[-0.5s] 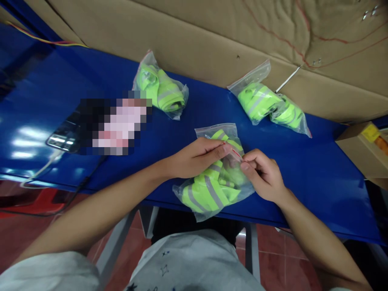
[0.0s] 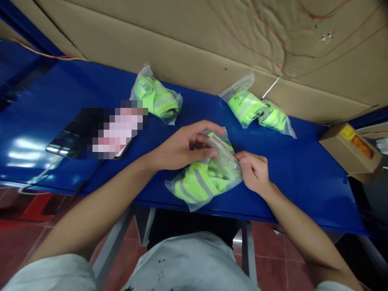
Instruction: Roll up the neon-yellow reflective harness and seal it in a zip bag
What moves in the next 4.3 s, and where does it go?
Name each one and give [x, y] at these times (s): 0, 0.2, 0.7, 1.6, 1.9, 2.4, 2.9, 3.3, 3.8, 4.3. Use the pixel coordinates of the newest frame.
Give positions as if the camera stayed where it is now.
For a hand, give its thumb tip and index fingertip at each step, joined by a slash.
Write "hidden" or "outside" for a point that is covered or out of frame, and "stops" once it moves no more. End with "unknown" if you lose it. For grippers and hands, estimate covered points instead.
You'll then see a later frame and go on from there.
zip bag with neon-yellow harness: [203, 174] [197, 122] [206, 97] [214, 111] stops
zip bag with neon-yellow harness: [221, 162] [221, 162] [221, 162] [226, 156] [229, 160] [221, 162] [222, 164] [222, 171] [220, 177] [219, 177]
left hand: [221, 157]/[225, 136] [207, 88]/[202, 79] [203, 103]/[205, 101] [237, 134]/[232, 132] [232, 132]/[238, 136] [225, 131]/[230, 138] [232, 139]/[233, 145] [239, 158]/[236, 148] [235, 149]/[234, 151] [229, 145]/[232, 149]
right hand: [237, 159]/[232, 165] [245, 149]/[233, 154] [231, 149]/[232, 142] [257, 149]/[257, 146] [260, 148]/[261, 151] [254, 149]/[256, 153] [249, 148]/[252, 152] [247, 150]/[248, 155] [236, 149]/[239, 156] [234, 151]/[237, 155]

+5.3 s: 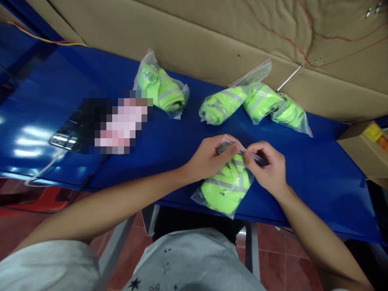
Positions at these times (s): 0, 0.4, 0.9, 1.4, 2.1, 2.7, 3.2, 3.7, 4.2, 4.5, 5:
zip bag with neon-yellow harness: [226, 179] [227, 180] [227, 175] [226, 176] [226, 176] [225, 177] [224, 180] [228, 176] [226, 174] [226, 173] [224, 167]
left hand: [243, 146]/[242, 149] [241, 139]/[248, 143] [234, 128]/[242, 140] [244, 140]/[244, 141] [242, 146]/[241, 147] [242, 149]/[241, 150] [242, 150]/[240, 151] [238, 135]/[244, 144] [239, 142]/[235, 145] [239, 137]/[236, 144] [227, 124]/[231, 137]
right hand: [244, 155]/[246, 156] [245, 153]/[246, 152] [249, 148]/[250, 153] [246, 153]/[247, 155] [244, 152]/[245, 152] [244, 153]/[245, 155] [242, 153]/[243, 156] [245, 148]/[246, 149] [246, 149]/[247, 152] [248, 149]/[248, 152] [250, 145]/[250, 146]

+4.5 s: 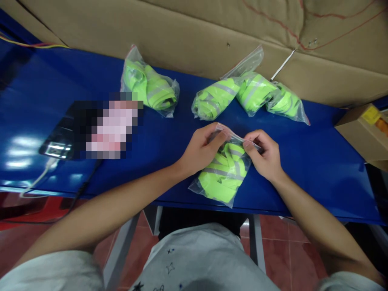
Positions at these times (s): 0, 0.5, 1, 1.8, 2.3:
zip bag with neon-yellow harness: [222, 168] [221, 162] [226, 155] [255, 148] [255, 148]
left hand: [233, 131]/[232, 138] [220, 118]/[225, 131] [216, 111]/[227, 116] [235, 155]/[253, 140] [291, 227]/[287, 193]
right hand: [244, 142]/[244, 145] [245, 138]/[246, 139] [257, 127]/[260, 136] [286, 114]/[295, 108] [339, 119]/[335, 109]

